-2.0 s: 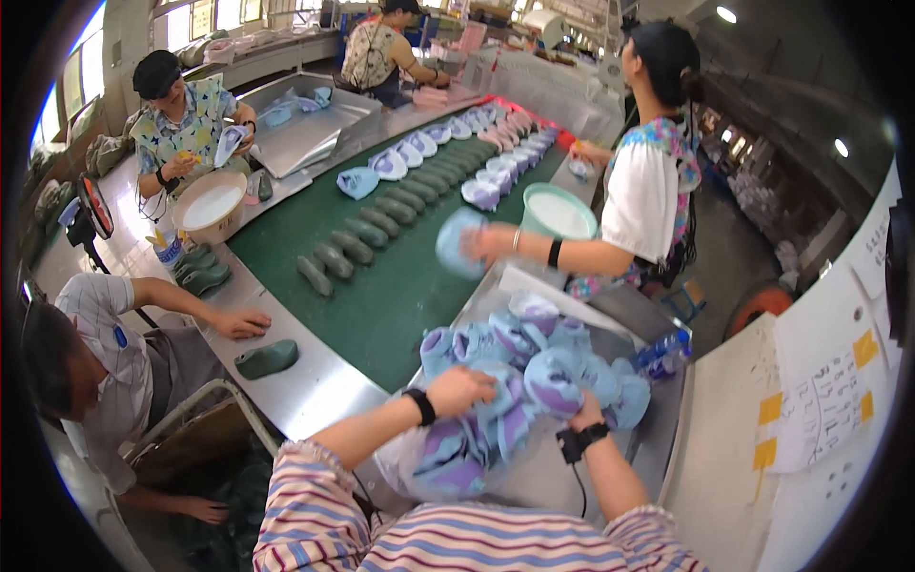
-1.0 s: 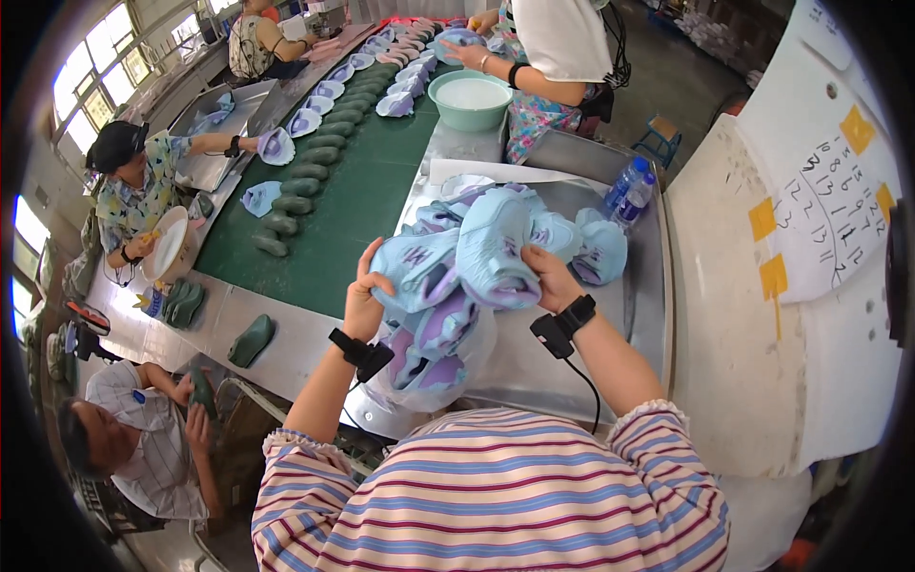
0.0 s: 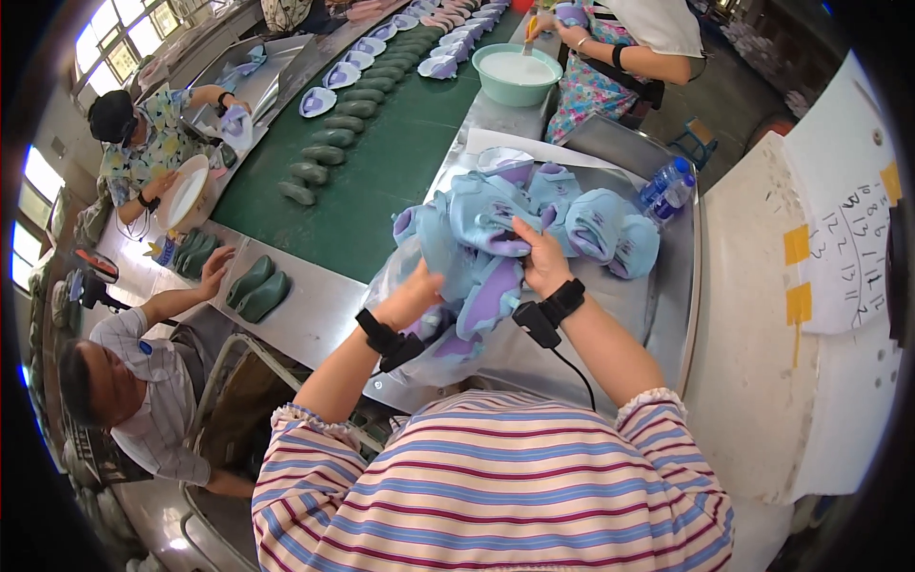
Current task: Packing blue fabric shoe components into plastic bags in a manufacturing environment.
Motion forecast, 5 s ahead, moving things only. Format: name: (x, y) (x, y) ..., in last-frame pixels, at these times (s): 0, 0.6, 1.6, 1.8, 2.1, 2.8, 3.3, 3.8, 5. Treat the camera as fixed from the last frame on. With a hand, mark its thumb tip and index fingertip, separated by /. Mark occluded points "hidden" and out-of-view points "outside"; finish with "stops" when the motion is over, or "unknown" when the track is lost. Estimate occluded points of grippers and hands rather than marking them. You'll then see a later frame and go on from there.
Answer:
blue and purple shoe upper: (436, 246) (429, 261) (493, 344) (509, 335) (547, 332) (613, 284) (581, 289) (578, 327) (462, 240)
blue and purple shoe upper: (490, 214) (585, 209) (600, 302) (600, 302) hidden hidden hidden hidden hidden
blue and purple shoe upper: hidden hidden (448, 298) (441, 298) (418, 242) (613, 215) (574, 228) stops
blue and purple shoe upper: hidden hidden (486, 248) (486, 248) (486, 248) (486, 248) (506, 248) (476, 225) (424, 239)
left hand: (443, 276)/(444, 246) (398, 283)/(394, 250) (453, 342)/(449, 305) (443, 344)/(436, 315) (386, 275)/(398, 250) (458, 273)/(458, 254) (523, 268)/(525, 256) (453, 260)/(438, 249) (415, 246)/(409, 227)
right hand: (517, 219)/(509, 216) (624, 229)/(614, 219) (518, 338)/(500, 315) (537, 334)/(521, 305) (580, 317)/(563, 282) (651, 267)/(645, 242) (621, 274)/(618, 245) (624, 305)/(615, 268) (435, 228)/(413, 188)

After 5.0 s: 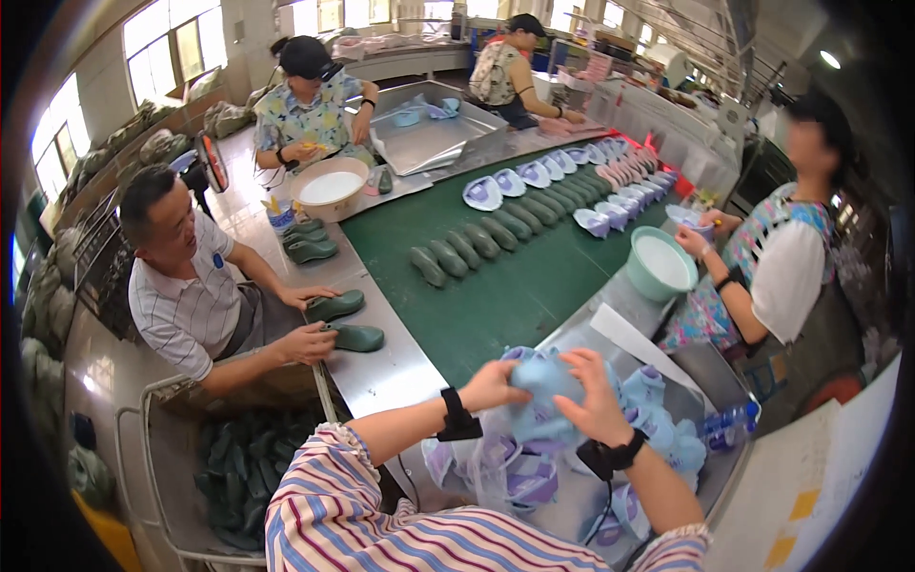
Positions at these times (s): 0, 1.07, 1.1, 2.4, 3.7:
clear plastic bag: (493, 460) (486, 443) (488, 443) (486, 429) (504, 448)
blue and purple shoe upper: (546, 393) (429, 227) stops
blue and purple shoe upper: (522, 379) (420, 200) (420, 200) (420, 200) hidden
blue and purple shoe upper: hidden hidden hidden (558, 444) (527, 462)
left hand: (529, 397)/(532, 378) (485, 505)/(508, 485) (486, 507)/(509, 488) (496, 456)/(498, 413) (495, 455)/(500, 434)
right hand: (561, 398)/(565, 359) (721, 507)/(724, 484) (738, 509)/(743, 485) (584, 450)/(572, 456) (555, 473)/(541, 469)

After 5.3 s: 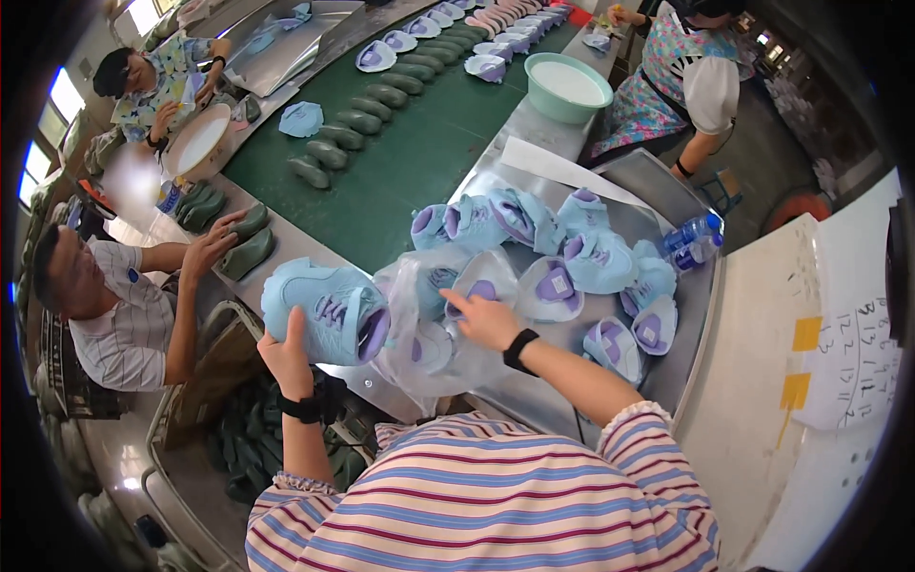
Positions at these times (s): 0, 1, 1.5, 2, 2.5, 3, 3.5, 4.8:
clear plastic bag: (436, 322) (436, 322) (436, 322) (438, 309) (440, 315) (423, 328) (414, 322) (418, 385)
blue and purple shoe upper: (326, 312) (313, 258) (240, 132) (275, 96) stops
blue and purple shoe upper: (483, 282) (606, 253) (592, 241) (592, 241) (592, 241) (592, 241) (592, 241) hidden
blue and purple shoe upper: (436, 290) (436, 290) (436, 290) (436, 290) (436, 290) (493, 281) (479, 294) (461, 301)
blue and purple shoe upper: hidden hidden hidden hidden hidden (421, 303) (426, 307) (577, 254)
left hand: (295, 310)/(297, 305) (315, 254)/(318, 252) (248, 147)/(237, 142) (435, 344)/(454, 306) (396, 290)/(424, 281) (394, 319)/(403, 274) (417, 315)/(420, 264) (419, 307)/(426, 301)
right hand: (452, 321)/(454, 301) (627, 284)/(635, 269) (607, 294)/(616, 276) (477, 329)/(476, 306) (489, 278)/(492, 272) (508, 288)/(506, 283) (506, 302)/(498, 296) (592, 278)/(596, 256)

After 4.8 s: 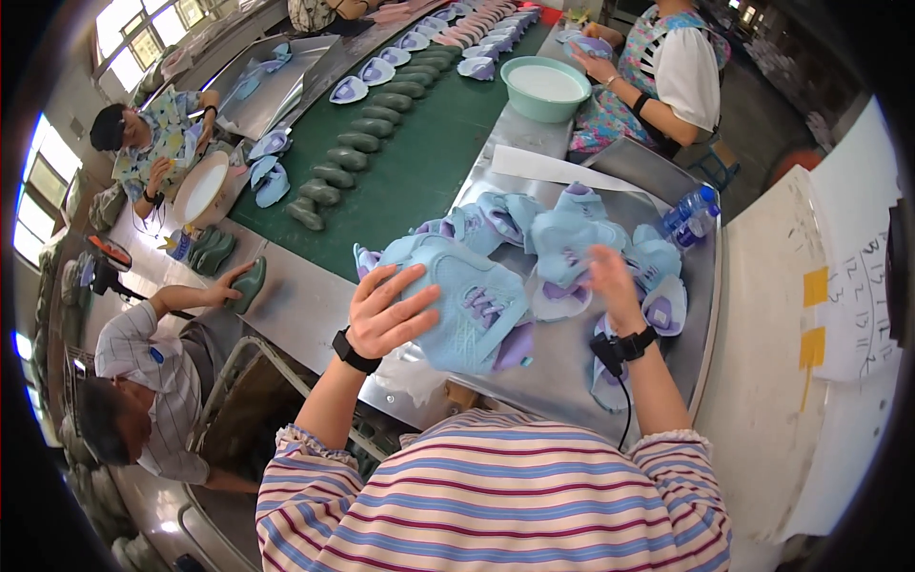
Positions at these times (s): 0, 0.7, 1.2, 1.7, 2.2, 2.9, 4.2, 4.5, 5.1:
clear plastic bag: (422, 365) (422, 365) (422, 365) (422, 365) (422, 365) (422, 365) (415, 334) (577, 460) outside
blue and purple shoe upper: (457, 303) (487, 308) (478, 335) (378, 297) (423, 300) (481, 316) (257, 193) (257, 193) hidden
blue and purple shoe upper: (572, 246) (594, 236) (594, 236) (594, 236) (594, 236) (594, 236) (594, 236) (594, 236) hidden
blue and purple shoe upper: hidden (533, 347) (537, 326) (541, 301) (528, 310) (495, 323) hidden hidden hidden
left hand: (423, 314)/(427, 308) (435, 309)/(418, 304) (437, 307)/(423, 306) (393, 264)/(407, 250) (466, 310)/(476, 284) (469, 309)/(466, 244) (468, 406)/(499, 393) (494, 356)/(508, 345) unknown
right hand: (591, 268)/(594, 246) (564, 330)/(528, 286) (521, 337)/(516, 275) (587, 304)/(565, 263) (581, 306)/(558, 276) (510, 299)/(507, 280) (473, 372)/(469, 321) (553, 419)/(555, 375) outside/(707, 556)

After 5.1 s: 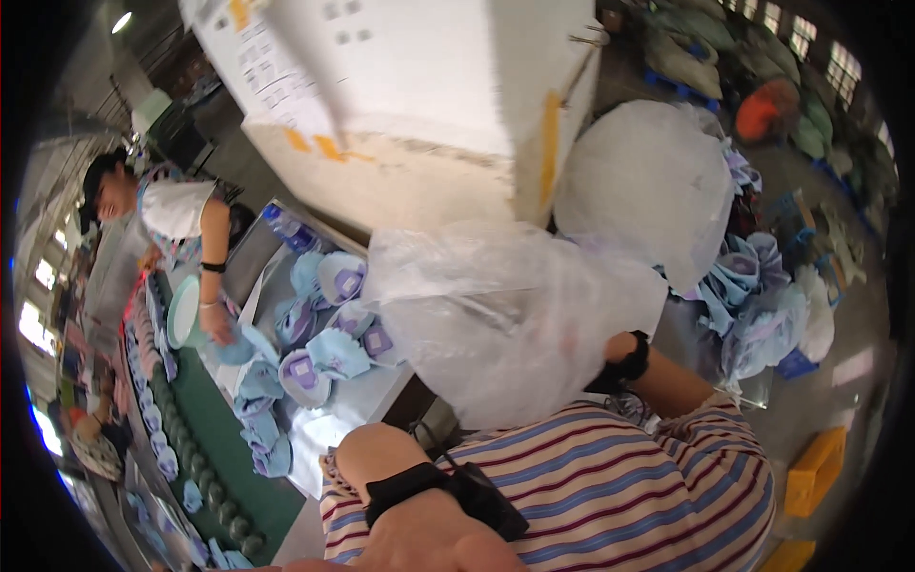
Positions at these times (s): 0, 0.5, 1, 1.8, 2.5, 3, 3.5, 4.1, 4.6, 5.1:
clear plastic bag: (508, 315) (725, 306) (824, 333) (818, 251) (755, 228) (738, 191) (796, 178) (793, 186) (815, 196) (789, 184)
large translucent sack of plastic bags: (643, 186) (643, 186) (643, 186) (649, 182) (630, 161) (626, 155) (656, 138) (655, 176) (677, 177) (700, 151)
left hand: outside (731, 488)/(746, 505) (764, 393)/(796, 378) (653, 226)/(648, 206) (617, 209)/(611, 186) (607, 153)/(601, 126) (668, 124)/(676, 107) (649, 210)/(651, 183) (642, 120)/(638, 127) (808, 227)/(814, 171)
right hand: (569, 301)/(551, 260) (771, 298)/(768, 272) (836, 385)/(842, 370) (805, 279)/(803, 254) (678, 187)/(664, 167) (697, 157)/(684, 148) (731, 177)/(725, 125) (774, 170)/(765, 155) (792, 167)/(783, 141) (780, 220)/(787, 166)

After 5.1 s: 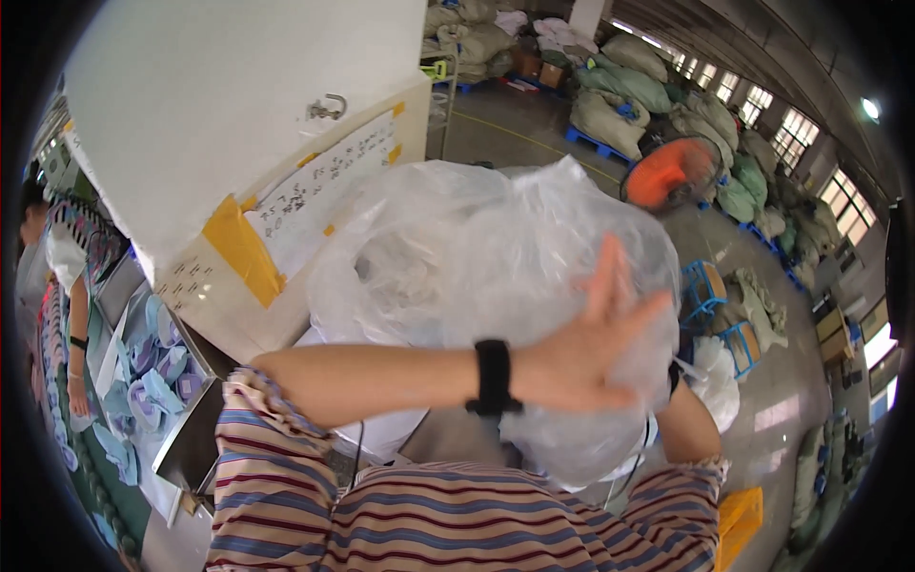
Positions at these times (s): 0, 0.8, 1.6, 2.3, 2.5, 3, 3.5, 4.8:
clear plastic bag: (572, 307) (553, 414) (688, 349) (631, 419) (621, 410) (551, 386) (606, 358) (475, 352)
large translucent sack of plastic bags: (400, 257) (468, 257) (458, 289) (462, 280) (441, 246) (443, 268) (464, 272) (407, 266)
left hand: (621, 367)/(652, 279) (464, 208)/(458, 195) (462, 296)/(461, 292) (445, 271)/(442, 251) (422, 222)/(419, 210) (504, 319)/(520, 299) (470, 306)/(474, 283) (433, 416)/(438, 379)
right hand: (605, 335)/(625, 261) (561, 386)/(545, 355) (695, 384)/(692, 366) (682, 404)/(673, 385) (661, 401)/(654, 359) (567, 357)/(568, 307) (653, 344)/(655, 311) (506, 267)/(510, 251)

